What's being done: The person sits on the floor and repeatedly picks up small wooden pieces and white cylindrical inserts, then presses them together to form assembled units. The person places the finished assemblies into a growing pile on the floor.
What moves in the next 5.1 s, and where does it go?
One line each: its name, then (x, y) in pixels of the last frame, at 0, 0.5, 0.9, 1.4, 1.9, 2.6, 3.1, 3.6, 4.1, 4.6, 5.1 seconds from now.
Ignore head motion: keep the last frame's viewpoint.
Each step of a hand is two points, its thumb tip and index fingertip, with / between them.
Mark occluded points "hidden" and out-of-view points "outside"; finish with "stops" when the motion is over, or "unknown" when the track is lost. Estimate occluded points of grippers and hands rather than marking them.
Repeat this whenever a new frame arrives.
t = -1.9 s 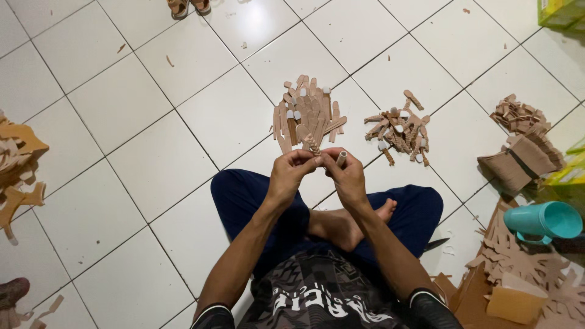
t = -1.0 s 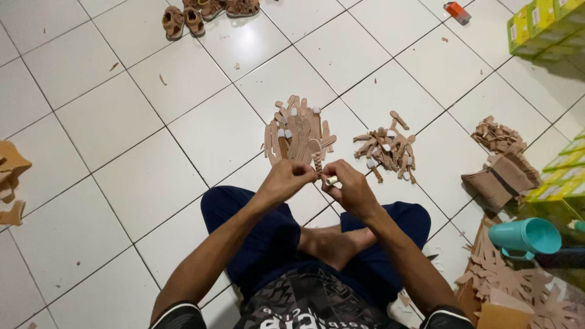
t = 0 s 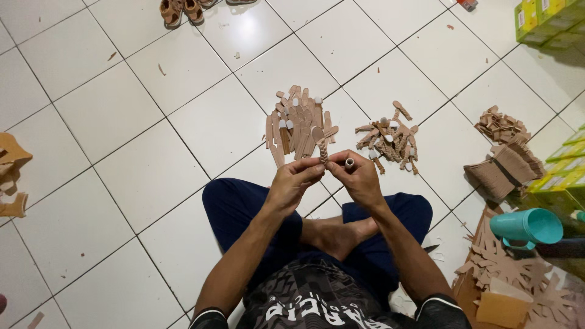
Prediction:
braided tan strap: (323, 149) (315, 151) (316, 153) (305, 147) (312, 170) (313, 177) (304, 164) (298, 163) (291, 168) (291, 167) (324, 192)
small white cylindrical tube: (349, 164) (348, 165) (339, 155) (343, 158) (339, 170) (361, 162) (337, 184) (332, 182) (337, 189) (355, 198) (352, 188)
left hand: (319, 167)/(323, 160) (319, 168)/(321, 165) (319, 166)/(314, 159) (317, 160)/(318, 158) (323, 175)/(323, 169) (318, 183)/(320, 180) (313, 166)/(312, 164) (304, 162)/(307, 160) (289, 151)/(293, 149) (291, 150)/(294, 149) (329, 183)/(329, 179)
right hand: (329, 165)/(326, 161) (327, 166)/(325, 160) (324, 160)/(321, 166) (326, 155)/(321, 155) (324, 170)/(334, 167) (342, 153)/(343, 165) (322, 180)/(323, 176) (313, 173)/(313, 170) (319, 177)/(319, 175) (332, 187)/(331, 183) (330, 185)/(326, 181)

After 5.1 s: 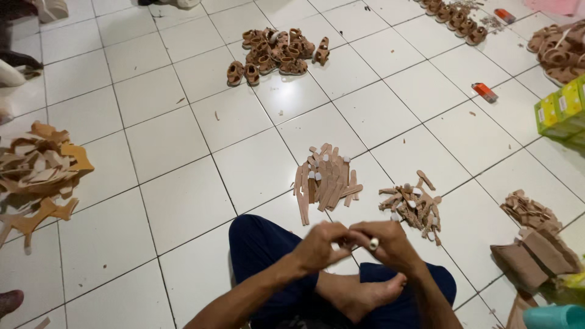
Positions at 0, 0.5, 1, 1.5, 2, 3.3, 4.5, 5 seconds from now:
braided tan strap: (346, 243) (341, 232) (356, 291) (324, 210) (326, 222) (334, 220) (333, 241) (329, 244)
small white cylindrical tube: (373, 244) (372, 237) (360, 228) (349, 218) (335, 222) (364, 255) (366, 252) (363, 241)
left hand: (352, 234)/(352, 230) (348, 231)/(349, 227) (350, 298)/(370, 286) (333, 206)/(320, 176) (339, 231)/(343, 194) (342, 221)/(336, 219) (345, 238)/(343, 227) (338, 239)/(337, 227)
right hand: (351, 237)/(347, 233) (351, 229)/(350, 228) (354, 206)/(360, 222) (349, 219)/(351, 209) (340, 225)/(342, 218) (348, 248)/(343, 251) (349, 233)/(351, 227) (335, 236)/(341, 231)

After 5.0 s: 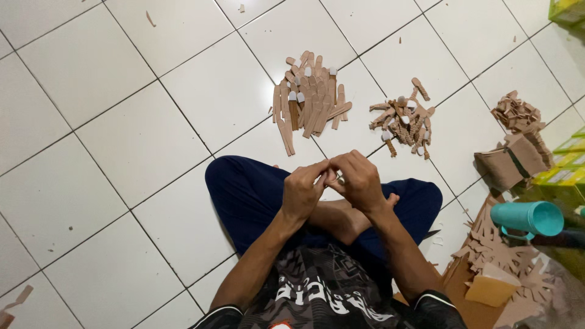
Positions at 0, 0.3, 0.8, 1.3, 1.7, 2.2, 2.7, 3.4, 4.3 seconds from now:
braided tan strap: (321, 178) (304, 160) (293, 141) (320, 187) (320, 153) (318, 161) (310, 140) hidden (333, 186)
small white cylindrical tube: (357, 171) (355, 164) (340, 149) (344, 157) (341, 149) (333, 173) (344, 152) (339, 200) (358, 188)
left hand: (329, 171)/(328, 159) (316, 151)/(314, 140) (292, 131)/(297, 127) (323, 186)/(332, 150) (331, 149)/(322, 113) (334, 166)/(332, 125) (317, 140)/(311, 131) (294, 148)/(284, 134) (272, 190)/(269, 181)
right hand: (327, 169)/(333, 164) (332, 158)/(331, 160) (316, 141)/(313, 143) (325, 148)/(324, 151) (340, 156)/(344, 145) (334, 178)/(330, 165) (341, 156)/(333, 150) (320, 192)/(322, 187) (344, 175)/(339, 179)

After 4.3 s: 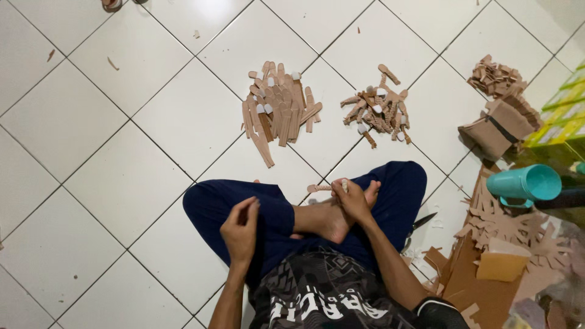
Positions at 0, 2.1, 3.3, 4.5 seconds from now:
braided tan strap: (320, 188) (309, 196) (288, 169) hidden
small white cylindrical tube: (345, 186) (324, 191) (304, 177) (324, 147)
left hand: (256, 205)/(252, 197) outside (289, 156)/(289, 154) (278, 151)/(266, 137)
right hand: (328, 176)/(325, 180) (316, 190)/(318, 190) (286, 169)/(282, 165) (311, 133)/(314, 118)

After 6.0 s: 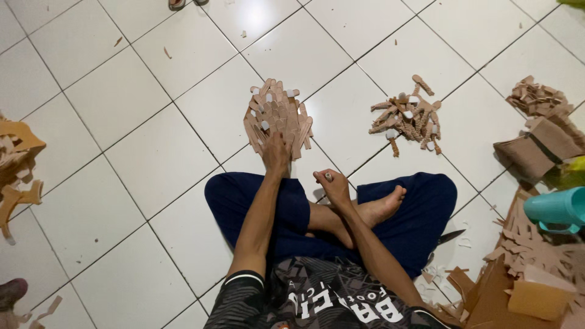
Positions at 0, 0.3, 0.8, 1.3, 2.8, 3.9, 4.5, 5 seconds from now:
small white cylindrical tube: (328, 176) (338, 165) (345, 166) (350, 173) (360, 170) (357, 169) stops
tan strap with split strands: hidden (313, 163) (327, 178) (326, 177) (339, 175) (328, 164) (336, 172) (328, 163)
left hand: (295, 132)/(282, 120) (314, 149)/(312, 144) (324, 170)/(318, 166) (324, 168)/(327, 167) (328, 173)/(330, 169) (324, 170)/(328, 170) (329, 175)/(330, 169) (327, 169)/(328, 163)
right hand: (308, 166)/(311, 171) (320, 159)/(321, 158) (328, 170)/(326, 173) (333, 169)/(332, 161) (340, 170)/(336, 169) (333, 171)/(330, 165) stops

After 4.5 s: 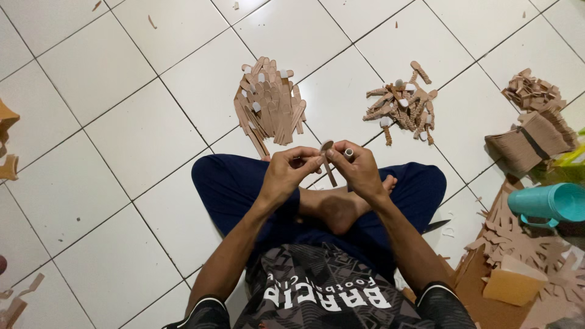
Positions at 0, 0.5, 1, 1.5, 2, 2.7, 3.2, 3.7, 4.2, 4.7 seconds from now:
small white cylindrical tube: (348, 154) (347, 156) (350, 160) (350, 162) (347, 162) (352, 156) (339, 163) (333, 160) (336, 160) (340, 159)
tan strap with split strands: (327, 159) (320, 149) (325, 155) (325, 158) (323, 158) (321, 162) (318, 155) (316, 153) (319, 155) (321, 156)
right hand: (329, 152)/(324, 152) (326, 154)/(322, 149) (332, 160)/(329, 159) (330, 162)/(329, 161) (330, 163)/(330, 159) (328, 162)/(332, 153) (323, 158)/(316, 153) stops

